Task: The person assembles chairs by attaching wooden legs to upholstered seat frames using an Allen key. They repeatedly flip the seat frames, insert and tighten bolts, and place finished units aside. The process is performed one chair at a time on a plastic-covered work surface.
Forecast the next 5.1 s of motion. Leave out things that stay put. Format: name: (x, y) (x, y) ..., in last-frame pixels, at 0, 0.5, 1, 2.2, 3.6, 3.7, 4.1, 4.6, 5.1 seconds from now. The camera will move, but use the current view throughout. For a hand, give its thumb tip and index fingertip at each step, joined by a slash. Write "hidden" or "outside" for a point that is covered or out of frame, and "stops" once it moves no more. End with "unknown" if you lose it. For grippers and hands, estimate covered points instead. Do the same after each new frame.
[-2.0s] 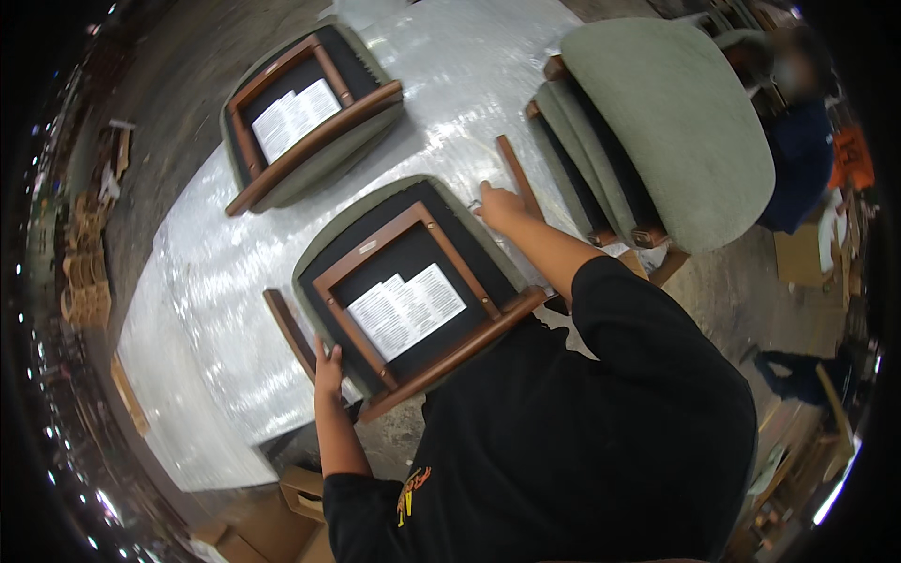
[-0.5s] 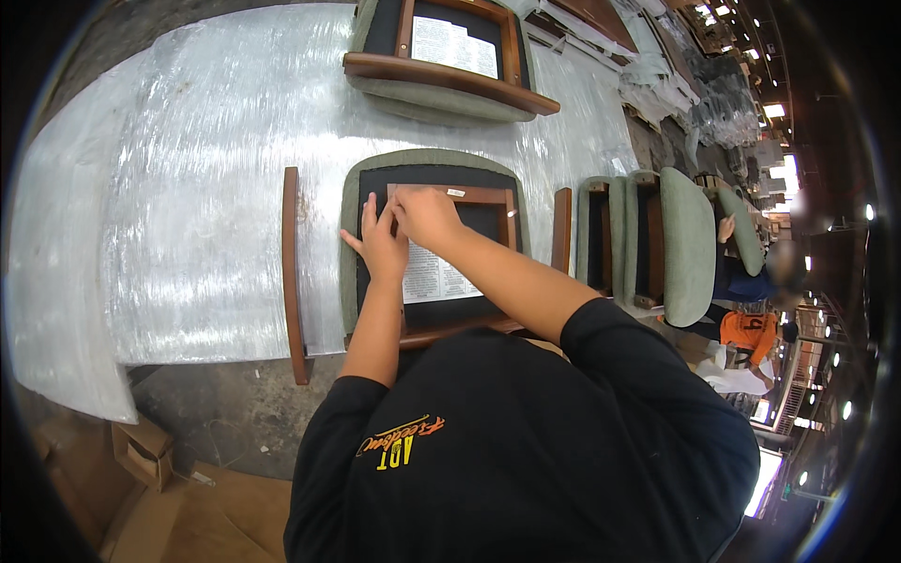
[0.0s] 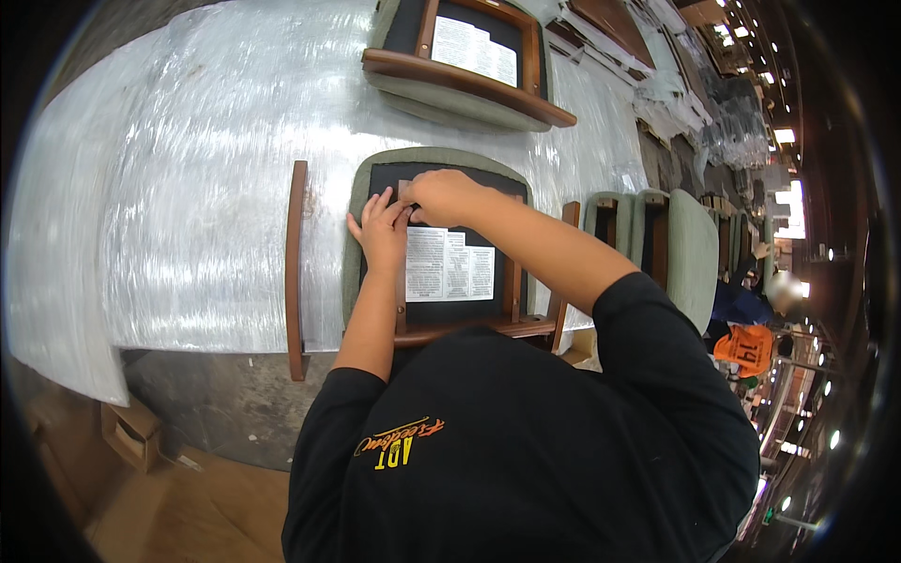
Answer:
small metal Allen key: (405, 207) (405, 208) (405, 208) (404, 302) (406, 303) (404, 302) (407, 300) (407, 311) (404, 309)
left hand: (406, 212)/(405, 204) (411, 222)/(391, 196) (410, 220)/(392, 194) (400, 306)/(366, 269) (410, 308)/(364, 257) stops
right hand: (411, 211)/(409, 205) (407, 206)/(413, 205) (408, 204)/(415, 203) (410, 303)/(418, 302) (413, 310)/(422, 306) (411, 306)/(421, 305) (413, 295)/(411, 305) (408, 322)/(411, 311) (404, 306)/(409, 301)

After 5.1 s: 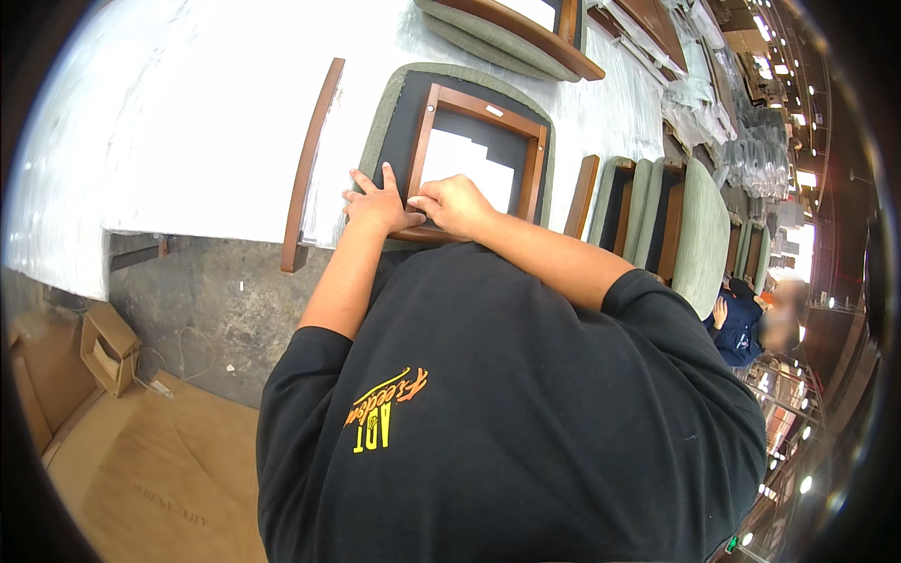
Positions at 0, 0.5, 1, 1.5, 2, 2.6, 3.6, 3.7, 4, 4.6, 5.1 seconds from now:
small metal Allen key: (415, 207) (417, 196) (466, 159) (531, 233) (525, 225) (523, 220) (546, 164) (543, 156) stops
right hand: (416, 202)/(422, 202) (418, 184)/(419, 202) (477, 157)/(472, 170) (536, 233)/(534, 241) (524, 228)/(522, 238) (520, 225)/(522, 223) (554, 162)/(545, 170) (552, 152)/(542, 160) (544, 150)/(540, 157) (552, 158)/(553, 153) (547, 153)/(539, 152)

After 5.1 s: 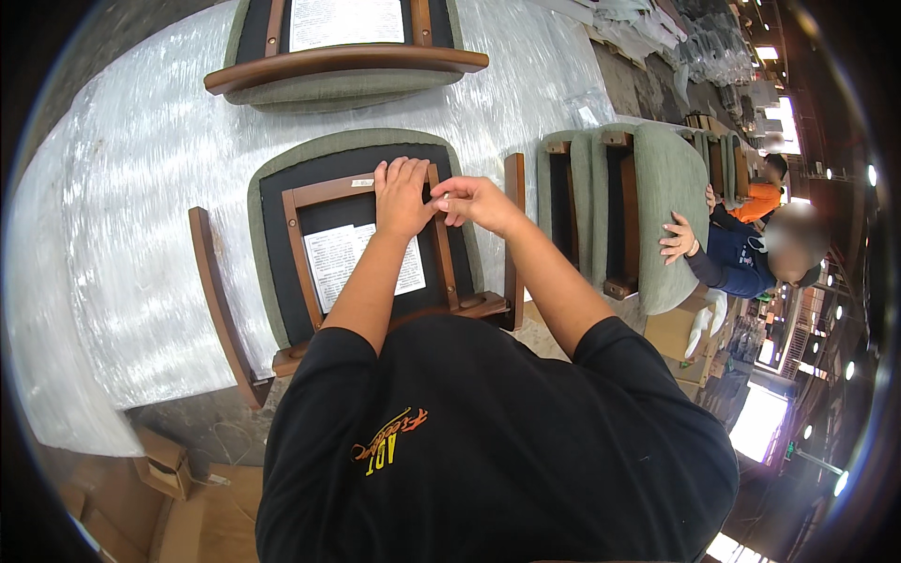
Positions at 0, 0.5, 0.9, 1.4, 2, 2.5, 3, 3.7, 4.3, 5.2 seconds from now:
small metal Allen key: (443, 197) (455, 197) (444, 196) (443, 198) (444, 200) (434, 193) (433, 190) (428, 187) (466, 181) (466, 181)
left hand: (437, 197)/(425, 162) (438, 198)/(425, 163) (437, 199)/(425, 162) (438, 198)/(425, 162) (433, 199)/(423, 162) (431, 196)/(422, 161) (432, 196)/(419, 159) (429, 193)/(417, 160) (401, 182)/(391, 153) (351, 136)/(332, 119)
right hand: (444, 196)/(437, 194) (461, 184)/(452, 193) (458, 201)/(452, 187) (447, 199)/(441, 195) (452, 208)/(443, 198) (443, 195)/(442, 183) (444, 200)/(444, 196) (439, 193)/(439, 192) (499, 212)/(510, 196) (371, 356)/(383, 332)

